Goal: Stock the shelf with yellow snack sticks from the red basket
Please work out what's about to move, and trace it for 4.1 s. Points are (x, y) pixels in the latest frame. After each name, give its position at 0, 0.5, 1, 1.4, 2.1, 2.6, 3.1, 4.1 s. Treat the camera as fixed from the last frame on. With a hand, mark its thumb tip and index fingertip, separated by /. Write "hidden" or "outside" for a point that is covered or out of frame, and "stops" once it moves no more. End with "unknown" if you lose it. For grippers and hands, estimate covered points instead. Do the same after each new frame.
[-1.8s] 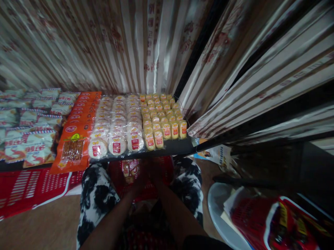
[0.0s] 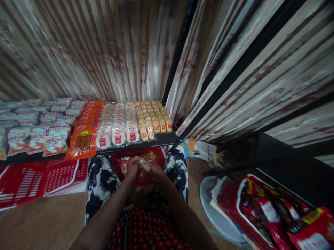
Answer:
yellow snack stick packet: (144, 165) (148, 162) (149, 165) (149, 164) (156, 156) (161, 142) (160, 134) (158, 131)
left hand: (141, 162)/(140, 160) (147, 159)/(145, 158) (147, 158)/(144, 159) (146, 160)/(144, 155) (155, 154)/(153, 153) (156, 148)/(158, 143) (158, 142)/(159, 135) (149, 145)/(152, 135)

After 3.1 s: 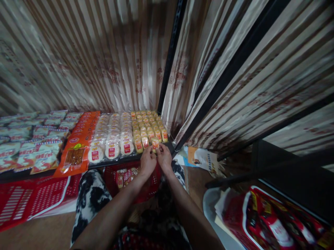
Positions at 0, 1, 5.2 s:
left hand: (152, 153)/(153, 146) (144, 157)/(147, 146) (132, 179)/(132, 176)

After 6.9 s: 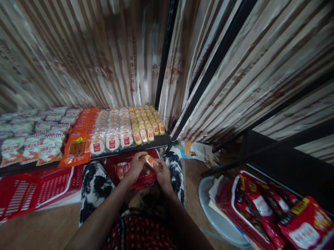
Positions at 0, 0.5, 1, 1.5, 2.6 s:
yellow snack stick packet: (151, 161) (154, 159) (158, 150) (161, 142) (158, 134)
left hand: (146, 158)/(147, 154) (151, 164)/(149, 159) (155, 158)/(154, 155) (155, 150)/(157, 147) (158, 144)/(160, 139)
right hand: (154, 164)/(154, 161) (157, 155)/(160, 149) (158, 154)/(162, 148) (161, 146)/(162, 141) (160, 138)/(160, 133)

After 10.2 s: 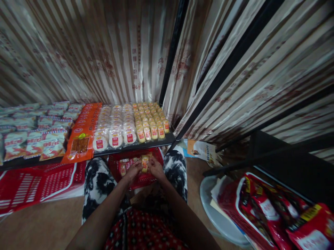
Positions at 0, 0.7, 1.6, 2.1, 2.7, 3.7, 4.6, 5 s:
yellow snack stick packet: (145, 163) (162, 144) (169, 131) (169, 130) (168, 129) (166, 128) stops
left hand: (145, 166)/(145, 162) (160, 149)/(160, 145) (167, 137)/(170, 138) (177, 142)/(179, 137) (162, 139)/(165, 135) (149, 137)/(149, 130) (153, 137)/(152, 127) (153, 136)/(152, 126)

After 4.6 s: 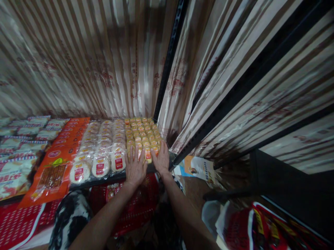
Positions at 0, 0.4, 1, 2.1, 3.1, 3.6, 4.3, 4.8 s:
left hand: (146, 161)/(144, 150) (146, 160)/(144, 148) (146, 159)/(144, 147) (145, 159)/(143, 147) (138, 128)/(137, 124) (136, 121)/(135, 117) stops
right hand: (153, 150)/(162, 141) (152, 148)/(160, 140) (151, 147)/(160, 140) (150, 148)/(160, 139) (140, 125)/(140, 121) (139, 119)/(139, 115) (140, 119)/(140, 116) (141, 118)/(143, 115)

